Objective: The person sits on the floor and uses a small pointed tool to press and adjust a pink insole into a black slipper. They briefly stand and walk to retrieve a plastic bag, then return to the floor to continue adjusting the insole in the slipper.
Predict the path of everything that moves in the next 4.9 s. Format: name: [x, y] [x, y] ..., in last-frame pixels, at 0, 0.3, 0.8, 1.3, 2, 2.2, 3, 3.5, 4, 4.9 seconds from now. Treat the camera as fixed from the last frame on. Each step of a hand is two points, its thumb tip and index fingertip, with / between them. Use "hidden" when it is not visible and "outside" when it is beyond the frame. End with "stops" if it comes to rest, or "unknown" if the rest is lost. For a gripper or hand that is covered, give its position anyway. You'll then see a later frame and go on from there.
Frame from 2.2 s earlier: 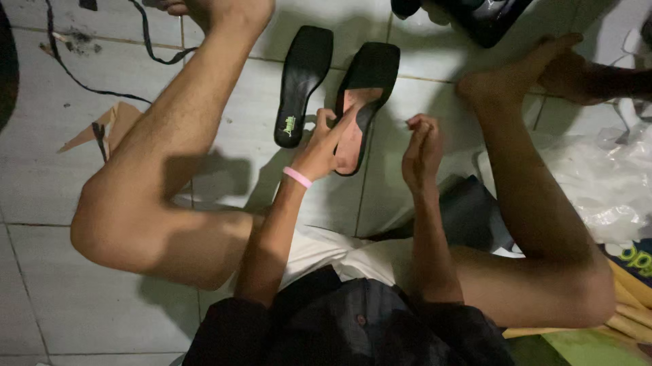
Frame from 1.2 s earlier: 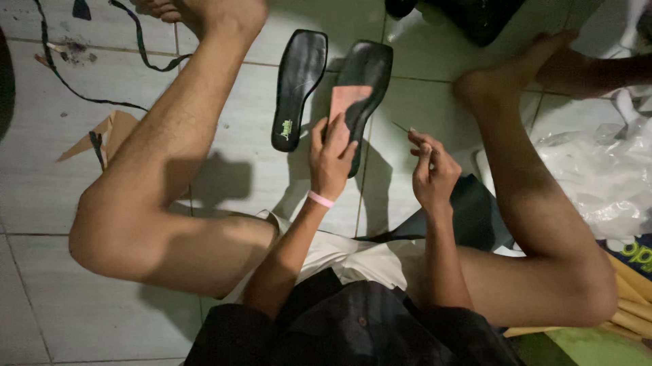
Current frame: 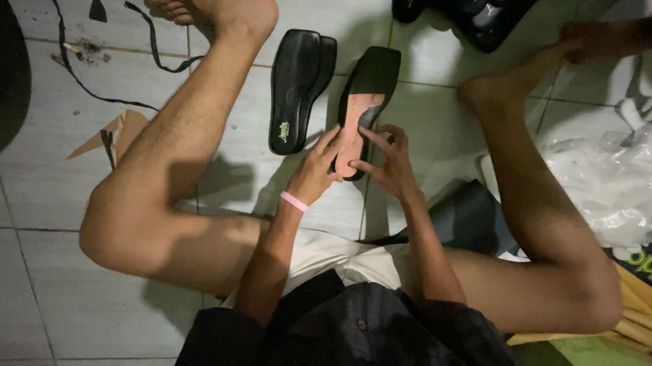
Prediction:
small pointed tool: hidden hidden hidden hidden [378, 114] [381, 118] [393, 134] hidden hidden hidden
black slipper sole: [368, 102] [368, 102] [368, 102] [368, 102] [368, 102] [368, 102] [373, 102] [293, 86] stops
left hand: [341, 182]/[346, 134] [338, 181]/[346, 140] [337, 158]/[346, 137] [343, 158]/[350, 116] [344, 162]/[353, 113] [343, 160]/[354, 111] [354, 147]/[337, 121] [366, 153]/[335, 118] [343, 181]/[351, 141] [356, 173]/[336, 111]
right hand: [352, 168]/[363, 131] [350, 166]/[359, 131] [349, 166]/[358, 131] [366, 150]/[378, 124] [389, 130]/[384, 117] [365, 156]/[359, 140] [413, 139]/[406, 133] [407, 138]/[404, 134] [359, 160]/[365, 129] [363, 157]/[371, 127]

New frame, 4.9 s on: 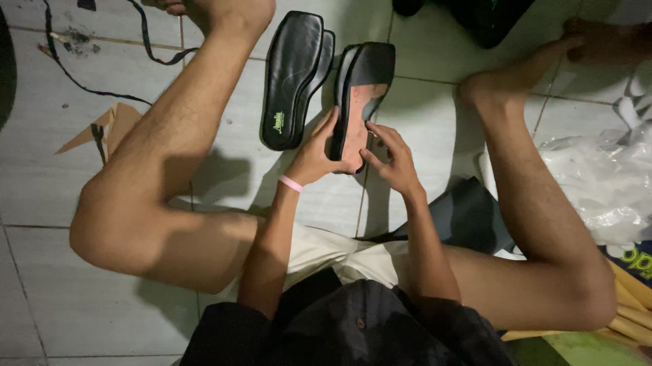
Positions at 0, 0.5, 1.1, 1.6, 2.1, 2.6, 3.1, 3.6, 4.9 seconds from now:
pink insole template: [357, 126] [353, 124] [350, 124] [351, 124] [353, 126] [353, 127] [354, 116] [269, 87] [340, 120]
small pointed tool: hidden hidden hidden hidden [397, 116] [384, 106] [389, 125] [393, 127] hidden
black slipper sole: [368, 98] [367, 98] [367, 98] [367, 98] [367, 98] [367, 98] [366, 100] [320, 79] [307, 64]
black slipper sole: [344, 71] [344, 71] [344, 71] [344, 71] [344, 71] [344, 71] [344, 71] [344, 71] [373, 108]
left hand: [354, 169]/[334, 106] [333, 174]/[344, 124] [335, 171]/[346, 132] [343, 159]/[346, 125] [342, 160]/[351, 113] [343, 163]/[353, 112] [359, 154]/[349, 109] [296, 118]/[277, 112] [345, 146]/[329, 144]
right hand: [361, 153]/[369, 123] [359, 153]/[365, 124] [352, 156]/[361, 126] [353, 155]/[360, 127] [414, 119]/[407, 114] [395, 116]/[391, 108] [404, 142]/[396, 134] [415, 134]/[405, 129] [371, 151]/[376, 143]

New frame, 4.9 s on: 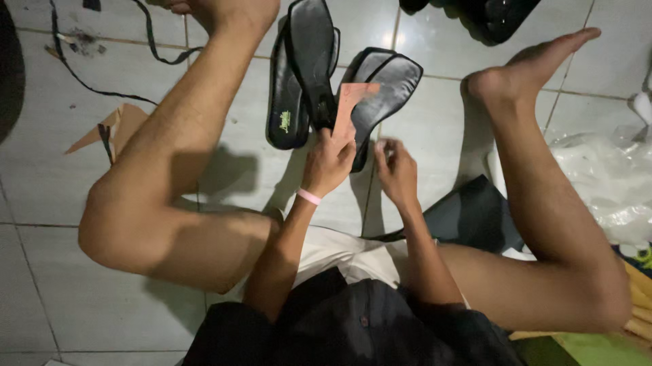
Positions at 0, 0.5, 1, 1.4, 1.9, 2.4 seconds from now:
pink insole template: [345, 117] [356, 129] [351, 125] stops
left hand: [350, 143]/[334, 141] [361, 158]/[352, 152] [343, 172]/[335, 119] [335, 168]/[345, 127] [336, 171]/[347, 137] [337, 172]/[348, 139]
right hand: [377, 148]/[382, 140] [364, 150]/[375, 127] [357, 152]/[372, 122] [352, 163]/[365, 125] stops

